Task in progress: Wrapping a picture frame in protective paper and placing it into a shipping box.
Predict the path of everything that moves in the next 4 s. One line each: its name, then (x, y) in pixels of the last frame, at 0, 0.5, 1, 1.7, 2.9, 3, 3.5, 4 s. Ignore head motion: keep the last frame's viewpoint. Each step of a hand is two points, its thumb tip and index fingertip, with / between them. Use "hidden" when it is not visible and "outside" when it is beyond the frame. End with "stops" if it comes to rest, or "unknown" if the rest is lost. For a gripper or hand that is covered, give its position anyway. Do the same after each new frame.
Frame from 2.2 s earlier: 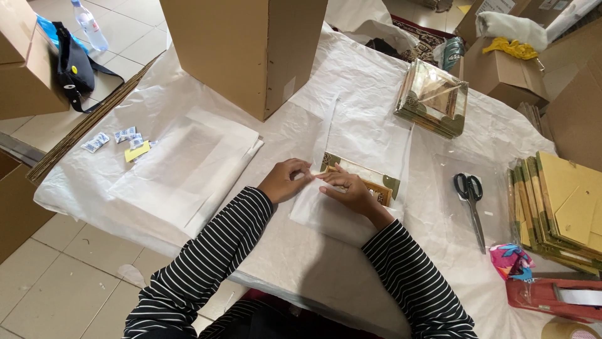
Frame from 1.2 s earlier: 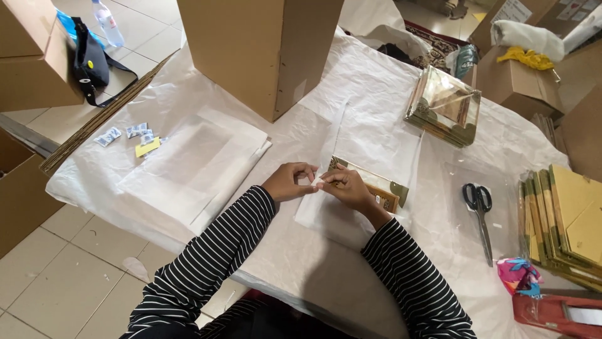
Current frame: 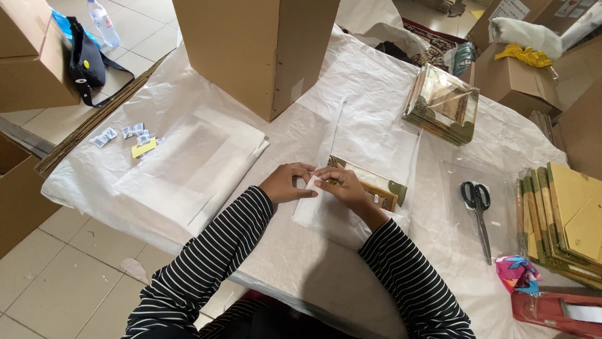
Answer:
right hand: (315, 183)/(316, 184) (316, 183)/(318, 183) (321, 183)/(320, 174) (319, 178)/(318, 168) (322, 180)/(321, 173) (321, 179)/(320, 172) (323, 172)/(324, 162) (321, 177)/(319, 176)

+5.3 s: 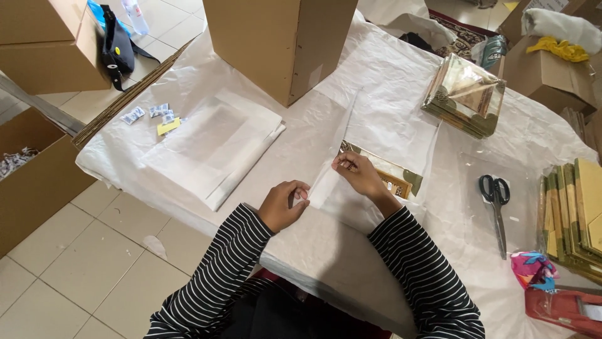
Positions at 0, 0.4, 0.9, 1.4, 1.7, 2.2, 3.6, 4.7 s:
left hand: (306, 202)/(309, 190) (306, 201)/(310, 191) (311, 195)/(314, 185) (324, 174)/(327, 166) (319, 172)/(327, 168) (322, 174)/(327, 170) (342, 164)/(341, 141) (343, 162)/(344, 146)
right hand: (334, 169)/(333, 165) (336, 170)/(333, 166) (336, 169)/(334, 167) (335, 165)/(336, 161) (341, 165)/(345, 153) (411, 211)/(419, 204) (403, 209)/(415, 175) (401, 210)/(417, 177)

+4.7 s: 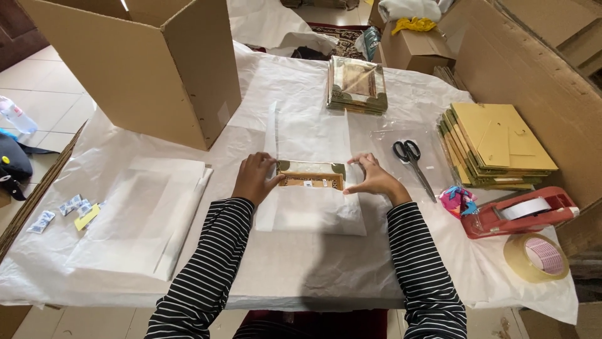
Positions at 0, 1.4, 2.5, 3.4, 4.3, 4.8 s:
left hand: (281, 177)/(276, 162) (281, 170)/(268, 155) (286, 170)/(273, 157) (343, 242)/(351, 216) (343, 237)/(356, 207) (343, 239)/(359, 206)
right hand: (345, 196)/(347, 164) (344, 196)/(347, 163) (343, 196)/(342, 164) (346, 195)/(347, 163) (342, 145)/(345, 142) (338, 130)/(343, 123)

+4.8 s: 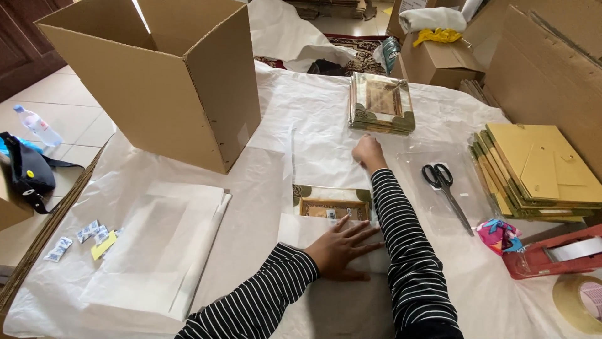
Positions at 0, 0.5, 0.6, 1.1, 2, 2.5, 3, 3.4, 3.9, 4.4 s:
left hand: (369, 281)/(386, 242) (369, 279)/(385, 243) (370, 280)/(386, 243) (370, 259)/(379, 237) (321, 240)/(293, 189) (318, 244)/(293, 190) (317, 242)/(293, 188) (323, 240)/(297, 187) (318, 236)/(297, 185) (313, 229)/(295, 181)
right hand: (360, 152)/(365, 144) (351, 181)/(367, 162) (347, 184)/(366, 161) (304, 159)/(318, 148) (283, 175)/(309, 147) (294, 149)/(314, 127) (280, 139)/(297, 117) (273, 155)/(290, 135) (295, 136)/(299, 128) (299, 128)/(302, 128)

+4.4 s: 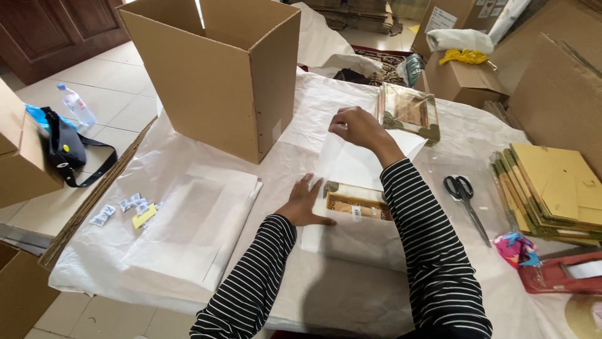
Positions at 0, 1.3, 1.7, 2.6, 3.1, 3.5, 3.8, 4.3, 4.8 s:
white wrapping paper sheet: (359, 196) (357, 203) (355, 215) (361, 230) stops
left hand: (335, 227)/(320, 180) (334, 232)/(319, 188) (334, 234)/(317, 189) (305, 223)/(327, 210) (298, 223)/(322, 217) (297, 224)/(322, 218) (296, 224)/(322, 219) (308, 225)/(322, 223) (310, 235)/(319, 229)
right hand: (330, 129)/(332, 129) (320, 136)/(320, 134) (317, 155)/(316, 158) (310, 235)/(308, 236) (409, 190)/(415, 193) (401, 199)/(405, 193) (401, 210)/(407, 201) (404, 221)/(406, 215) (405, 241)/(404, 234)

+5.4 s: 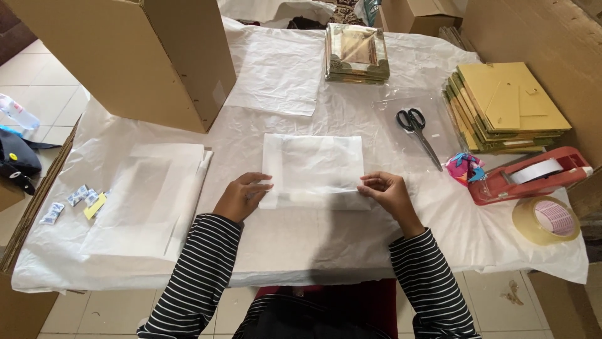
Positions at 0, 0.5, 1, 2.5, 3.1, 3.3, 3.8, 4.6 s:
left hand: (266, 192)/(272, 188) (266, 192)/(272, 188) (267, 192)/(273, 189) (268, 192)/(273, 189) (269, 192)/(274, 189) (269, 192)/(273, 189) (266, 193)/(272, 190) (276, 218)/(274, 192)
right hand: (357, 189)/(361, 179) (358, 194)/(360, 183) (355, 190)/(357, 182) (364, 190)/(362, 190) (363, 191)/(360, 188) (362, 186)/(362, 186) (362, 189)/(361, 185) (355, 207)/(354, 195)

